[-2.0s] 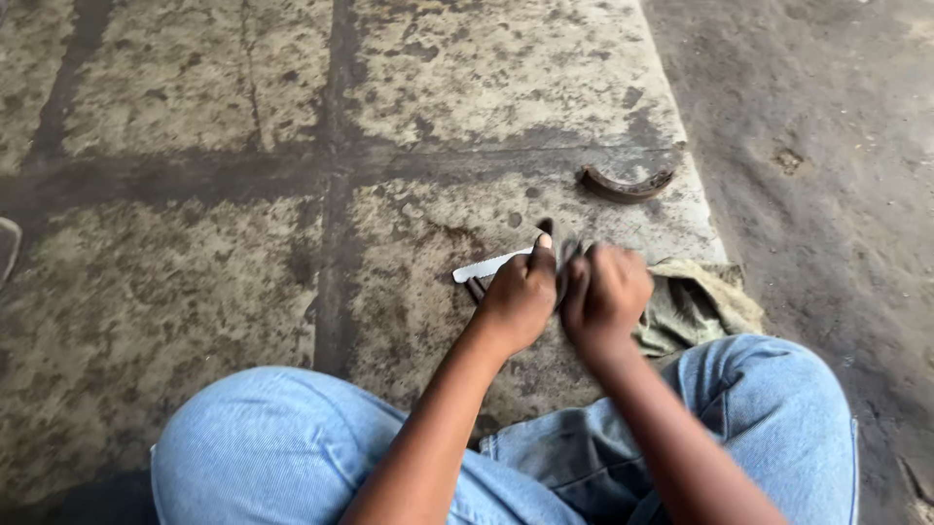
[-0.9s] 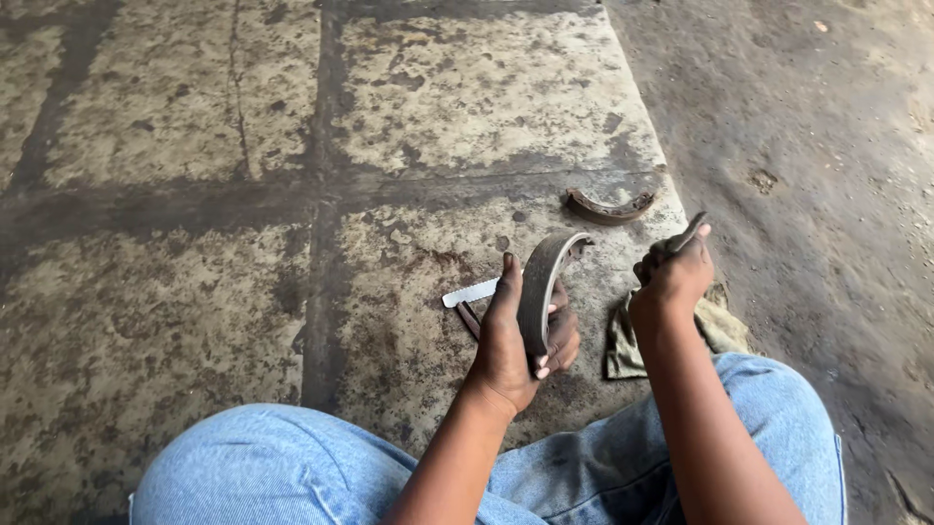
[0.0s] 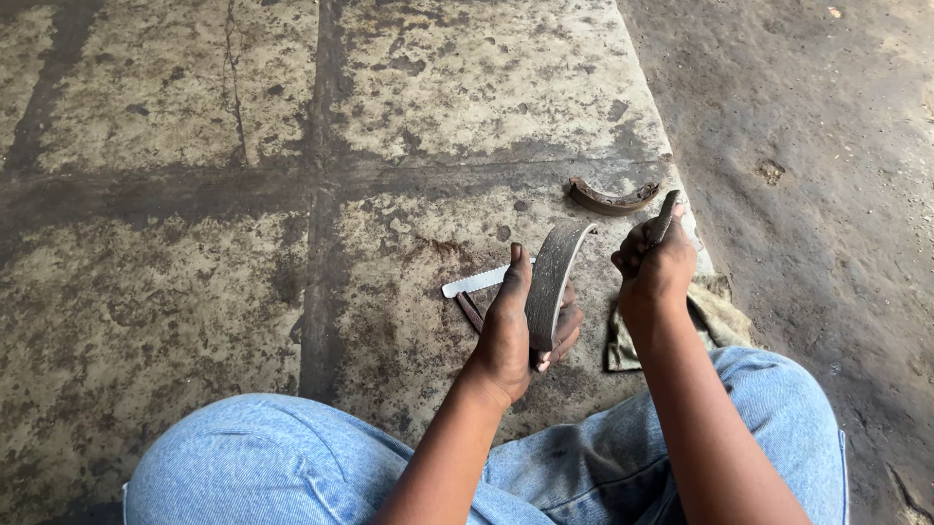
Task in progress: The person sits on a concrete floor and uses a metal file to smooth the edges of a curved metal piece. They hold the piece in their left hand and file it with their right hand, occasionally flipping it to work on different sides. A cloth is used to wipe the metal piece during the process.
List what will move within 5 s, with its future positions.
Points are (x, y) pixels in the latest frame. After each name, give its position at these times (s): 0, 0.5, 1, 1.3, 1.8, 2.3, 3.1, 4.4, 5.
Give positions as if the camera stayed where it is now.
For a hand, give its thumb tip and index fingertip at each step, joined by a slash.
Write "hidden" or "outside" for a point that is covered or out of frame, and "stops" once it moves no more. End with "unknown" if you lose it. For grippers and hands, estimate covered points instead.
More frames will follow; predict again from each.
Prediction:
curved grey metal brake shoe: (550, 281) (538, 277) (539, 253) (544, 269) (554, 292) (533, 274) (556, 289) (534, 259) (526, 266)
small flat dark file: (664, 219) (620, 233) (542, 286) (560, 277) (571, 247) (554, 292) (581, 251) (552, 272) (546, 283)
left hand: (509, 248)/(563, 300) (504, 247)/(550, 289) (518, 236)/(543, 297) (518, 248)/(544, 301) (536, 271)/(545, 338) (538, 261)/(539, 307) (545, 261)/(547, 319) (523, 247)/(538, 301) (519, 252)/(532, 315)
right hand: (687, 207)/(651, 235) (639, 210)/(617, 247) (556, 277)/(570, 296) (571, 260)/(579, 270) (572, 251)/(579, 271) (562, 282)/(574, 301) (583, 248)/(585, 273) (569, 271)/(571, 291) (556, 280)/(563, 298)

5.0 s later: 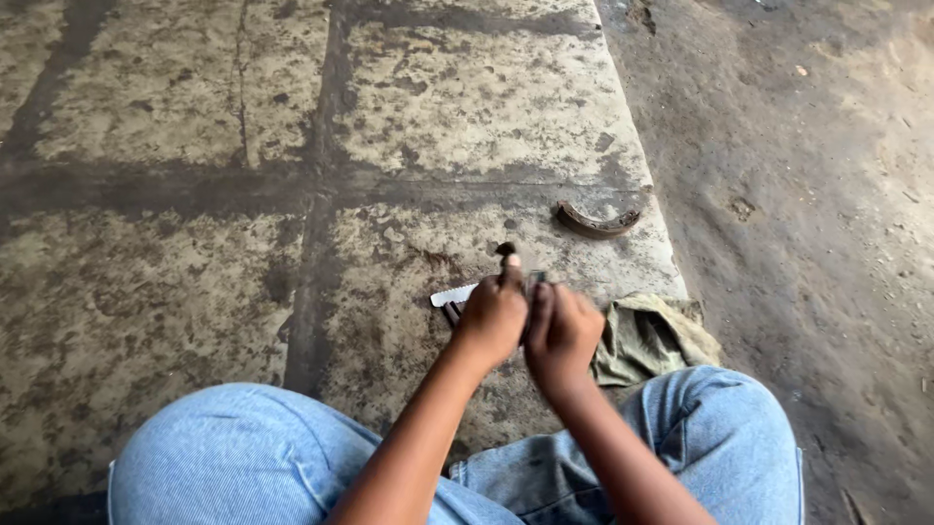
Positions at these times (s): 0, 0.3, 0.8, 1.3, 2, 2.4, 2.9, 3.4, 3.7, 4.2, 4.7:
curved grey metal brake shoe: (518, 274) (528, 272) (540, 277) (569, 311) (534, 294) (529, 295) (522, 291) (540, 306) (540, 297) (535, 274) (539, 297)
small flat dark file: (536, 289) (537, 290) (541, 300) (664, 241) (630, 251) (620, 250) (569, 269) (565, 245) (560, 265) (549, 279) (566, 262)
left hand: (512, 261)/(522, 321) (522, 255)/(524, 287) (523, 280)/(527, 300) (540, 295)/(566, 324) (509, 260)/(540, 269) (506, 256)/(525, 262) (496, 250)/(535, 274) (513, 275)/(545, 306) (521, 285)/(519, 337) (529, 260)/(527, 307) (526, 274)/(527, 290)
right hand: (545, 286)/(551, 304) (548, 283)/(551, 301) (559, 286)/(563, 310) (690, 234)/(654, 257) (653, 239)/(629, 261) (642, 234)/(617, 262) (584, 252)/(572, 280) (566, 245)/(572, 272) (561, 258)/(562, 278) (560, 275)/(561, 299) (565, 255)/(561, 269)

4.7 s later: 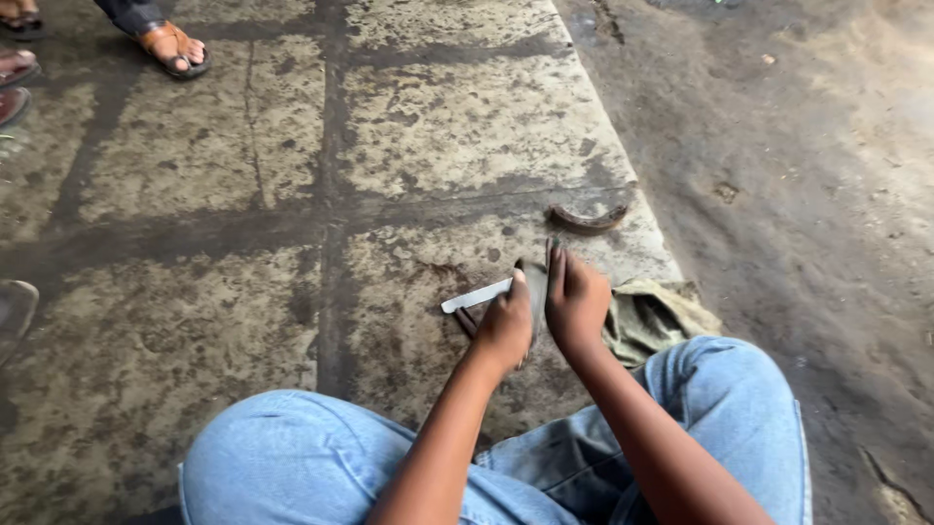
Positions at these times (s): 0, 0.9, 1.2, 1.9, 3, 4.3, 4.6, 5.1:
curved grey metal brake shoe: (534, 295) (513, 316) (513, 303) (501, 279) (499, 272) (530, 278) (526, 277) (521, 274)
small flat dark file: (552, 258) (534, 271) (533, 262) (510, 269) (504, 277) (625, 253) (622, 251) (614, 251)
left hand: (519, 273)/(524, 290) (507, 268)/(502, 286) (501, 266)/(521, 299) (489, 251)/(512, 283) (495, 264)/(504, 296) (503, 255)/(529, 258) (499, 254)/(528, 260) (497, 252)/(532, 282)
right hand: (550, 252)/(549, 265) (533, 259)/(540, 277) (536, 253)/(540, 271) (520, 264)/(523, 283) (524, 276)/(526, 290) (650, 238)/(628, 256) (646, 237)/(624, 255) (636, 238)/(612, 258)

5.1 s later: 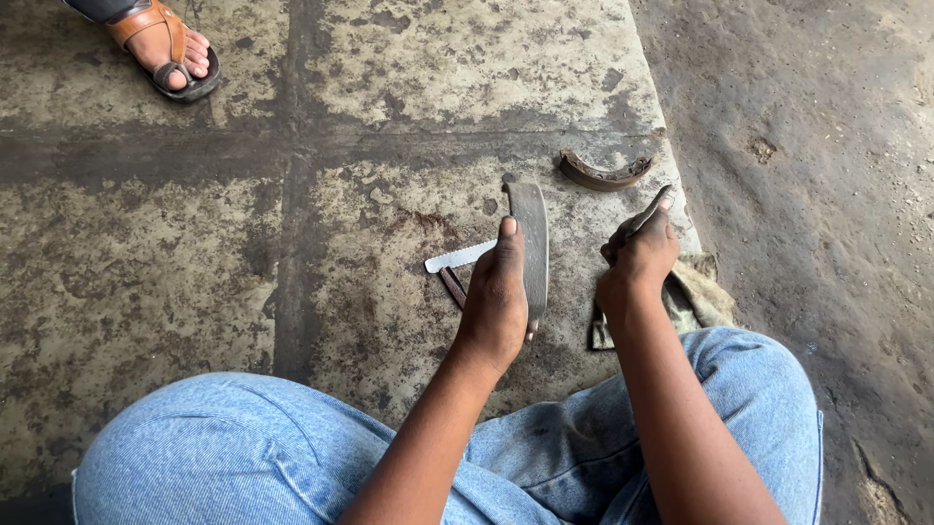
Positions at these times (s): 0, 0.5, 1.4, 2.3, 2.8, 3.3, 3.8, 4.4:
curved grey metal brake shoe: (533, 251) (439, 234) (344, 231) (348, 231) (427, 204) (500, 222) (502, 230) (508, 252)
small flat dark file: (642, 217) (643, 219) (649, 224) (657, 211) (645, 218) (630, 223) (619, 217) (512, 246)
left hand: (505, 225)/(543, 257) (427, 226)/(450, 235) (379, 239)/(369, 242) (387, 248)/(363, 254) (420, 211)/(440, 205) (468, 228)/(526, 245) (463, 209)/(520, 248) (498, 218)/(520, 249)
right hand: (671, 203)/(638, 225) (670, 207)/(643, 227) (681, 212)/(654, 236) (685, 206)/(650, 234) (673, 206)/(645, 238) (656, 206)/(631, 235) (642, 201)/(615, 229) (532, 240)/(551, 259)

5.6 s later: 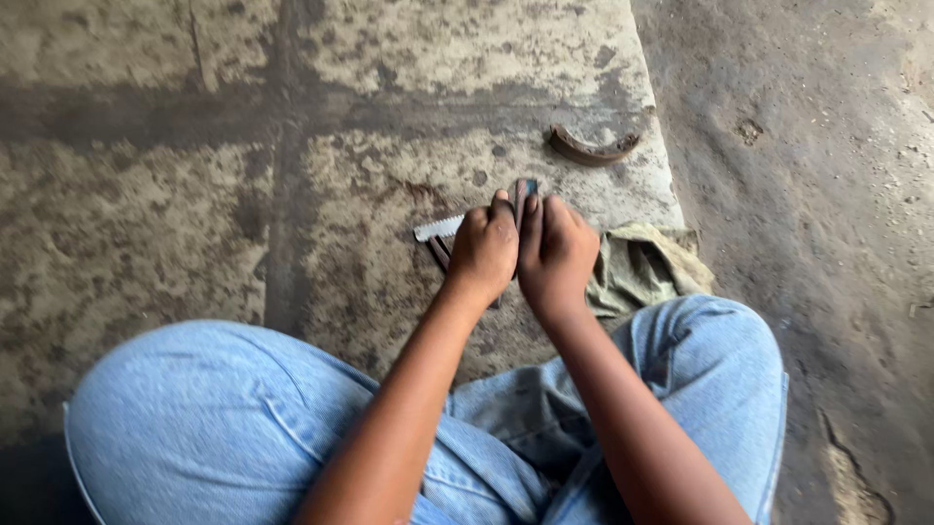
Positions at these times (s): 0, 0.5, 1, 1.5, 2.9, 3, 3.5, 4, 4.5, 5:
curved grey metal brake shoe: (508, 241) (509, 251) (500, 253) (509, 253) (500, 264) (512, 250) (518, 281) (512, 224) (503, 223) (498, 230)
small flat dark file: (524, 201) (525, 205) (513, 198) (523, 193) (508, 209) (539, 182) (559, 200) (604, 188) (610, 185) (521, 195)
left hand: (501, 192)/(518, 233) (502, 200)/(511, 245) (494, 200)/(502, 234) (502, 201)/(508, 238) (489, 209)/(508, 234) (494, 217)/(507, 254) (508, 244)/(520, 281) (498, 191)/(524, 232) (476, 188)/(513, 217) (475, 187)/(504, 233)
right hand: (542, 197)/(546, 217) (541, 196)/(548, 220) (525, 200)/(535, 226) (541, 192)/(543, 211) (522, 198)/(529, 224) (540, 174)/(541, 207) (568, 190)/(564, 202) (621, 177)/(605, 201) (624, 178)/(611, 198) (525, 179)/(520, 201)

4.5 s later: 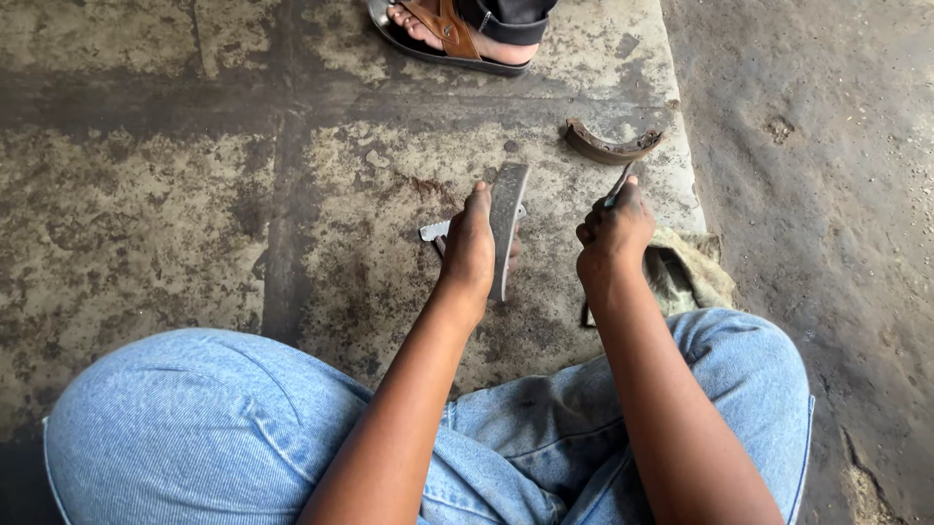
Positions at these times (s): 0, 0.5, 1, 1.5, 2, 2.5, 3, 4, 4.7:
curved grey metal brake shoe: (505, 226) (498, 232) (497, 240) (502, 231) (502, 218) (501, 229) (505, 221) (493, 198) (494, 209)
small flat dark file: (619, 187) (524, 195) (512, 202) (514, 219) (509, 204) (509, 207) (507, 194) (506, 183) (548, 176)
left hand: (478, 188)/(516, 219) (476, 185)/(505, 235) (485, 200)/(495, 249) (499, 212)/(488, 243) (497, 201)/(485, 232) (486, 197)/(501, 264) (491, 193)/(504, 258) (489, 174)/(502, 217) (468, 172)/(500, 215)
right hand: (634, 180)/(619, 201) (530, 178)/(523, 200) (518, 203)/(519, 188) (504, 218)/(520, 209) (509, 205)/(522, 200) (512, 215)/(524, 237) (510, 196)/(518, 225) (504, 194)/(517, 207) (548, 175)/(556, 173)

